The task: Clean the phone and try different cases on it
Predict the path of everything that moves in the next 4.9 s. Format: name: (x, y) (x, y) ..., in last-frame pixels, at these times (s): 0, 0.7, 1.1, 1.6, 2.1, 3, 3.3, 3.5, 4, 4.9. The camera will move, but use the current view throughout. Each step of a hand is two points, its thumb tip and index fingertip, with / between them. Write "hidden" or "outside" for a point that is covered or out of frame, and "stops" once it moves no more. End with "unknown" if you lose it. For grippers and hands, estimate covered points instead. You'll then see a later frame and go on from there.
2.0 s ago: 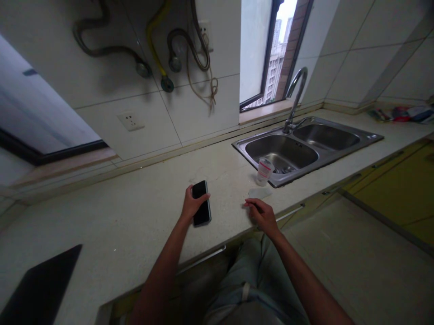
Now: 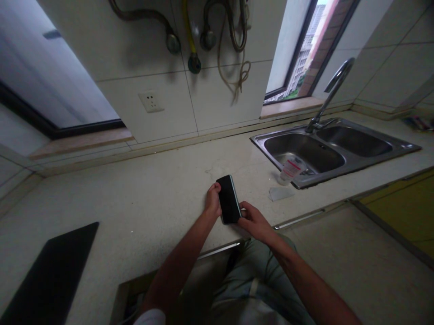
black smartphone: (229, 200) (229, 198) (231, 188) (230, 189) (227, 189) (221, 188) (216, 194) (215, 196) stops
light blue cartoon phone case: (232, 199) (234, 197) (236, 186) (233, 185) (233, 190) (267, 194) (265, 199) (258, 202) stops
left hand: (222, 187)/(218, 189) (220, 180)/(221, 184) (245, 193)/(231, 179) (241, 197)/(236, 188) (239, 208)/(240, 196) (228, 194)/(216, 179) (226, 200)/(211, 184) (225, 202)/(211, 189) (223, 201)/(210, 190) (220, 200)/(206, 190)
right hand: (235, 221)/(236, 215) (241, 221)/(236, 215) (247, 206)/(239, 197) (241, 202)/(235, 193) (239, 210)/(234, 191) (268, 197)/(271, 188) (264, 204)/(268, 195) (262, 207)/(260, 201) (269, 208)/(265, 203) (299, 196)/(297, 194)

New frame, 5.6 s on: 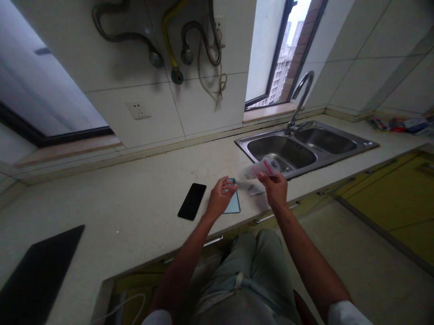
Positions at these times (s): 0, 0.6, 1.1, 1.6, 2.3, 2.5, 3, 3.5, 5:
clear bottle with pink label: (263, 168) (245, 194) (245, 196) (245, 198) (290, 190) (286, 190) (283, 189) (255, 179) (259, 181)
small pale gray cleaning cloth: (256, 190) hidden hidden hidden (263, 190) (263, 187) (236, 183) (229, 187) (227, 183)
left hand: (235, 186)/(229, 178) (226, 189)/(226, 188) (223, 190)/(228, 195) (220, 190)/(228, 201) (258, 188)/(251, 187) (258, 191)/(253, 188) (232, 175)/(229, 178) (225, 180)/(231, 179) (222, 177)/(228, 175)
right hand: (261, 173)/(263, 170) (256, 193)/(249, 188) (253, 195)/(248, 189) (255, 196)/(251, 192) (303, 192)/(300, 188) (301, 193)/(298, 190) (290, 188)/(290, 185) (244, 183)/(251, 173) (251, 180)/(256, 173)

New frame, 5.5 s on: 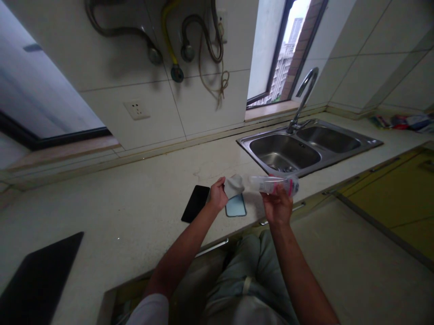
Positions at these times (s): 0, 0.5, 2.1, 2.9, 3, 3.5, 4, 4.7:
light blue cartoon phone case: (235, 201) (235, 201) (235, 201) (235, 201) (235, 201) (235, 201) (232, 197) (226, 196)
clear bottle with pink label: (275, 185) (270, 187) (274, 176) stops
small pale gray cleaning cloth: (234, 185) (239, 190) (237, 193) (235, 199) (235, 198) (243, 196) stops
left hand: (227, 178)/(230, 177) (232, 180)/(229, 183) (232, 181)/(234, 183) (236, 189)/(233, 189) (235, 187)/(231, 189) (232, 181)/(231, 185) (223, 189)/(224, 184) (220, 178)/(231, 179)
right hand: (277, 184)/(278, 179) (263, 185)/(270, 179) (283, 177)/(298, 169) (239, 196)/(244, 196) (239, 194)/(241, 191) (248, 187)/(249, 190) (250, 185)/(252, 191) (254, 183)/(254, 187)

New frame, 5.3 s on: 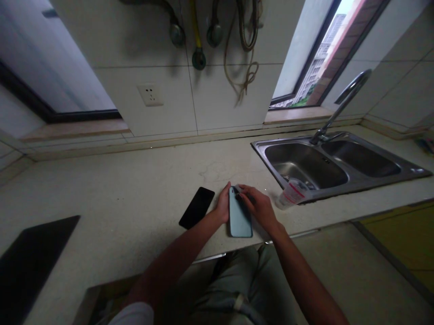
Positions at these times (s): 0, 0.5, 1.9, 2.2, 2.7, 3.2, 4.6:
light blue cartoon phone case: (239, 213) (238, 213) (238, 204) (240, 208) stops
small pale gray cleaning cloth: (239, 192) (243, 192) (238, 197) (240, 204) (243, 217) hidden (253, 230)
left hand: (232, 183)/(241, 191) (230, 180)/(247, 189) (230, 183)/(249, 189) (228, 183)/(243, 183) (226, 182)/(245, 185) (231, 183)/(244, 184) (223, 178)/(239, 184)
right hand: (241, 196)/(238, 192) (233, 201)/(224, 191) (221, 224)/(227, 201) (231, 263)/(229, 231) (243, 239)/(246, 215) (232, 205)/(239, 187) (258, 233)/(247, 230)

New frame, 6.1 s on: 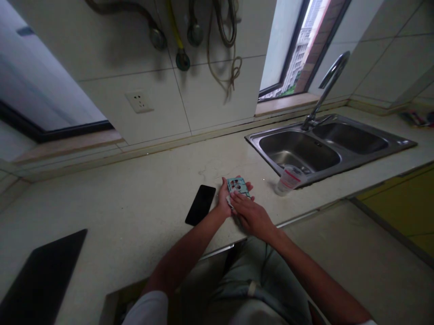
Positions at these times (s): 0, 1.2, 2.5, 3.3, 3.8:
light blue cartoon phone case: (239, 195) (238, 196) (242, 199) (243, 201) (244, 204)
small pale gray cleaning cloth: (232, 196) (239, 191) (226, 224) (254, 203) hidden
right hand: (236, 212)/(226, 200) (230, 216)/(230, 195) (238, 231)/(226, 229) (260, 212)/(251, 204) (238, 178)/(234, 179)

